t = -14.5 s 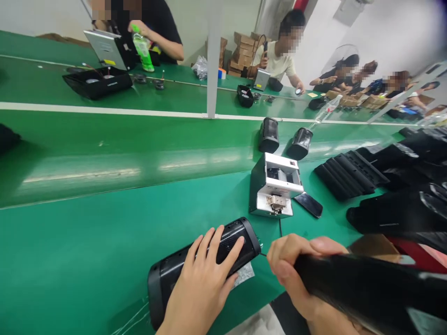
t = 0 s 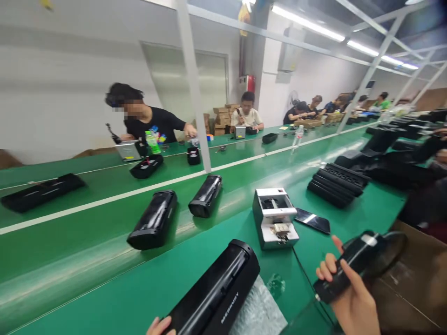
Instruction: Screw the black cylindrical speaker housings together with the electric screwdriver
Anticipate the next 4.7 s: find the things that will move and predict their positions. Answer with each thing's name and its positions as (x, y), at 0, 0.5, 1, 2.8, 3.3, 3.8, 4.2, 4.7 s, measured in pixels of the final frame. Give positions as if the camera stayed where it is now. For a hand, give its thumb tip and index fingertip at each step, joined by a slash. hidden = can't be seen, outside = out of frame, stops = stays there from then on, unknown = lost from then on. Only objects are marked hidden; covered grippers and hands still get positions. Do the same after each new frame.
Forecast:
black electric screwdriver: (349, 266) (397, 195) (317, 185) hidden (316, 180) (327, 195) (292, 210) (294, 238)
black cylindrical speaker housing: hidden hidden (251, 304) hidden hidden (234, 322) (235, 329) (238, 333)
right hand: (340, 257)/(332, 243) (336, 201)/(347, 192) (288, 196)/(294, 187) unknown

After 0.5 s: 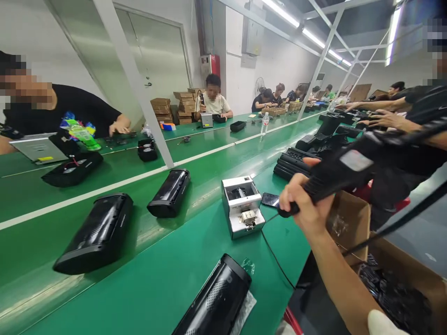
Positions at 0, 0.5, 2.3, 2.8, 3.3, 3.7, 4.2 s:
black electric screwdriver: (339, 173) (275, 170) hidden (274, 166) (279, 182) (241, 206) (253, 231)
black cylindrical speaker housing: hidden (223, 300) hidden hidden (202, 329) outside outside
right hand: (291, 185)/(300, 175) (249, 186)/(255, 176) unknown

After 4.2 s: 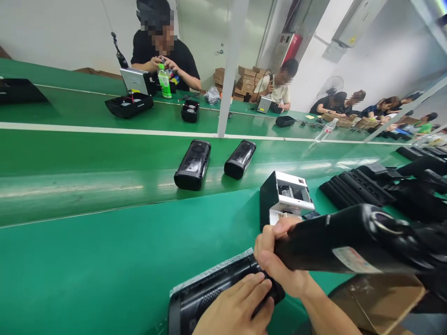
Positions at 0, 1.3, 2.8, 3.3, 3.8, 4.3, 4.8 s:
black electric screwdriver: (339, 243) (395, 195) hidden (263, 314) outside (394, 194) hidden
left hand: (275, 324)/(271, 300) (258, 304)/(270, 300) unknown
right hand: (255, 248)/(263, 232) (331, 199)/(349, 190) unknown

